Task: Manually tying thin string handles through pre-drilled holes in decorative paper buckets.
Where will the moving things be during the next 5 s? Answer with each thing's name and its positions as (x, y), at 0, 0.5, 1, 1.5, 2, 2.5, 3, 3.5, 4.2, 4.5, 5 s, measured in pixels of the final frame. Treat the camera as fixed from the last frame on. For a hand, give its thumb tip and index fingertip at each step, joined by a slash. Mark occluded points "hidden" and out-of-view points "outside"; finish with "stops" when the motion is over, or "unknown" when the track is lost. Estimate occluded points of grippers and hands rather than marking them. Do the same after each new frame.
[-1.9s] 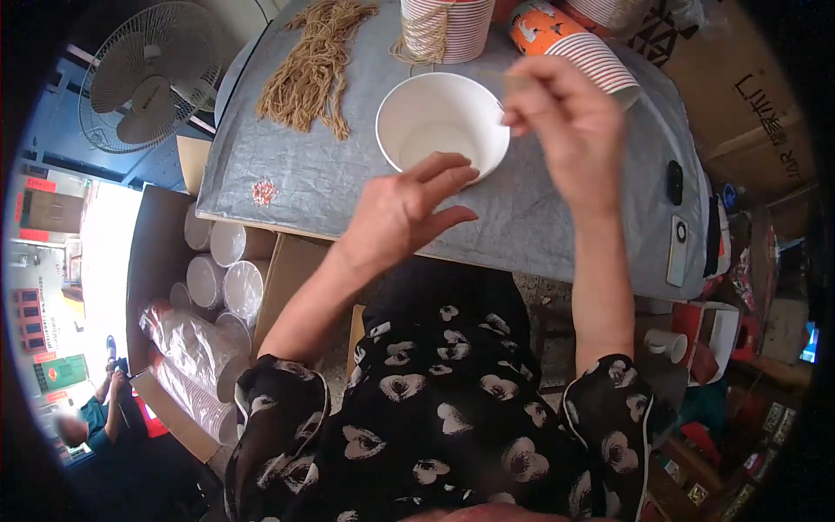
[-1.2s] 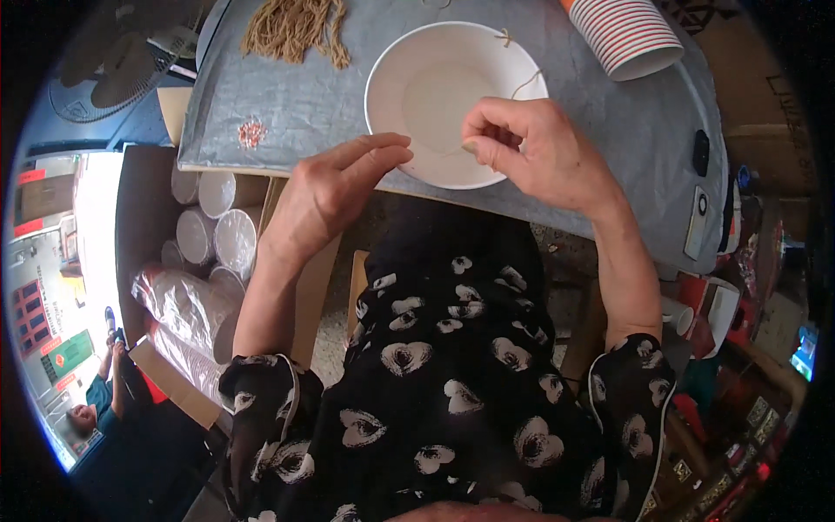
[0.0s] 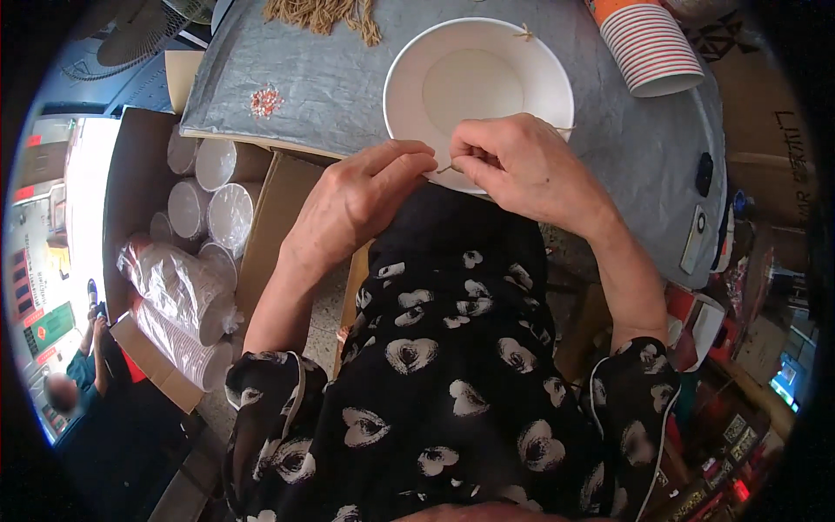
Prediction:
orange paper bucket with white interior: (478, 99) (481, 95) (454, 70) (461, 72) (504, 59) stops
thin jute string: (558, 128) (566, 131) (522, 81) (517, 81) (515, 138) (526, 97) (488, 93) (518, 91) (552, 43) (549, 62) (537, 65)
left hand: (415, 181)/(427, 165) (416, 178)/(432, 162) (453, 145)/(467, 135) (475, 152)/(476, 140) (490, 141)/(490, 140) (494, 119)/(488, 92) (488, 65)/(488, 13) (509, 102)/(504, 34) (524, 64)/(536, 18) (527, 67)/(534, 28) (516, 70)/(514, 80)
right hand: (468, 159)/(474, 156) (455, 162)/(453, 152) (496, 157)/(492, 149) (480, 151)/(481, 153) (539, 146)/(544, 135) (542, 140)/(544, 134) (532, 146)/(534, 136) (538, 96)/(543, 91) (561, 73)/(559, 76) (566, 69)/(555, 73) (559, 56)/(554, 64)

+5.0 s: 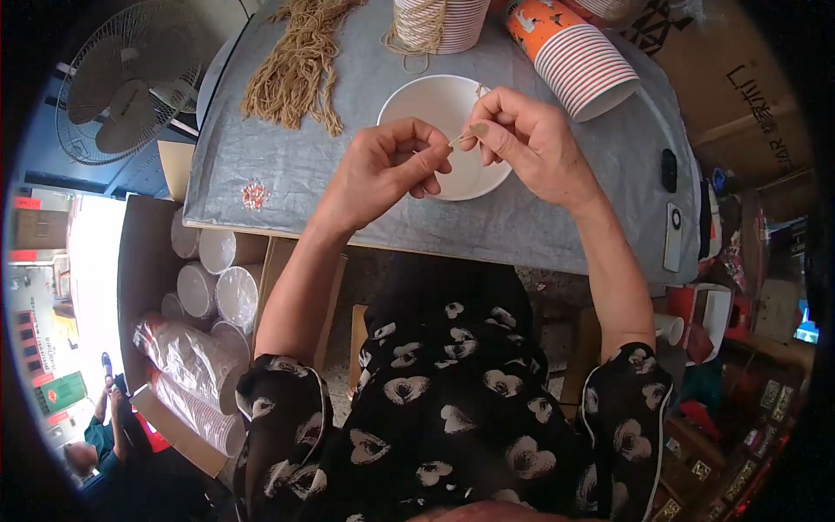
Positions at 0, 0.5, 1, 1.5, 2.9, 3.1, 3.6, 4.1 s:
orange paper bucket with white interior: (446, 130) (446, 130) (446, 130) (447, 152) (453, 167) (449, 170) (442, 178) (442, 178)
thin jute string: (461, 137) (453, 144) (448, 133) (444, 131) (429, 143) (425, 139) (439, 153) (444, 160)
left hand: (444, 147)/(447, 153) (434, 146)/(448, 159) (435, 146)/(439, 146) (433, 150)/(431, 142) (427, 150)/(419, 140) (422, 147)/(419, 146) (434, 158)/(435, 158) (439, 171)/(439, 164)
right hand: (475, 126)/(474, 132) (479, 132)/(476, 138) (463, 121)/(463, 128) (445, 116)/(444, 123) (452, 128)/(449, 133) (468, 143)/(464, 134) (454, 170)/(451, 156) (458, 172)/(457, 162)

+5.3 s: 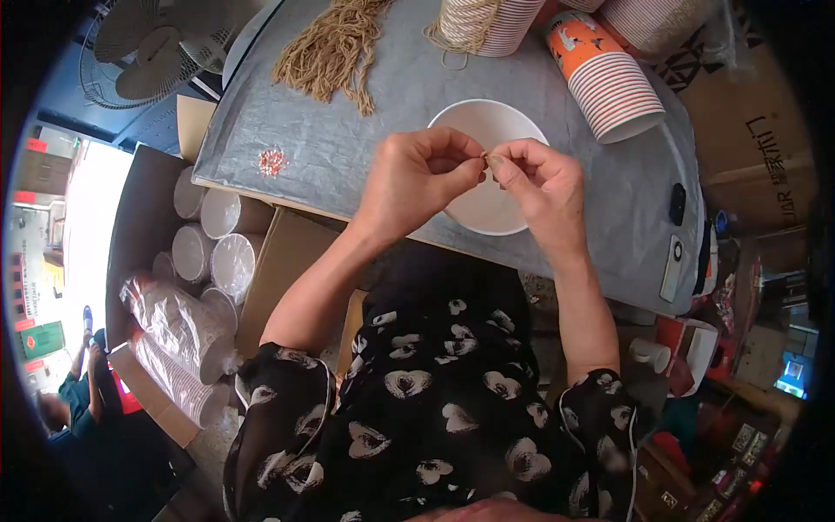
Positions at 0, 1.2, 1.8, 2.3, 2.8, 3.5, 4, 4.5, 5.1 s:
right hand: (494, 161)/(492, 161) (495, 172)/(494, 175) (496, 168)/(496, 172) (512, 162)/(506, 165) (503, 160)/(499, 165) stops

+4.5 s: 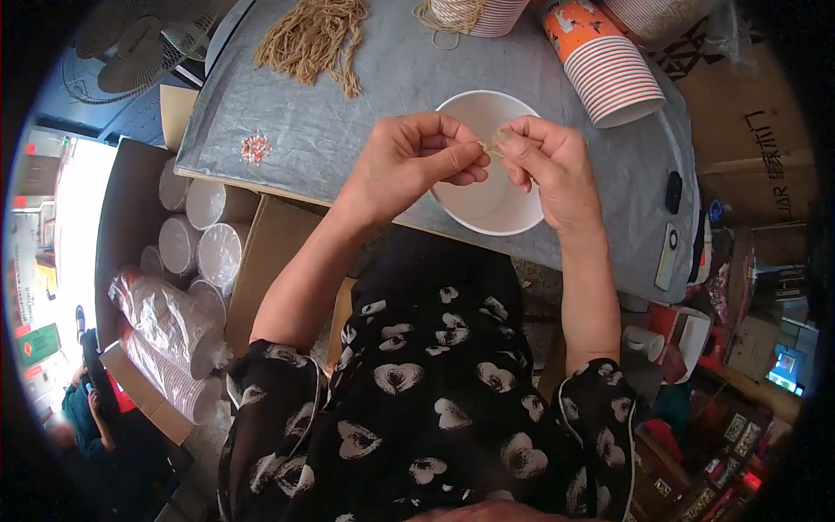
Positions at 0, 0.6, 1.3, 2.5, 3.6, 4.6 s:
orange paper bucket with white interior: (489, 164) (489, 164) (489, 164) (526, 167) (628, 84) outside
thin jute string: (491, 146) (485, 144) (492, 139) (540, 126) (552, 41) outside
left hand: (474, 146)/(478, 146) (470, 141)/(473, 146) (474, 146)/(478, 152) (455, 185)/(453, 174) (510, 77)/(521, 67) outside
right hand: (502, 133)/(493, 142) (500, 139)/(492, 144) (506, 130)/(498, 132) (594, 101)/(588, 98) (671, 156)/(650, 107) unknown

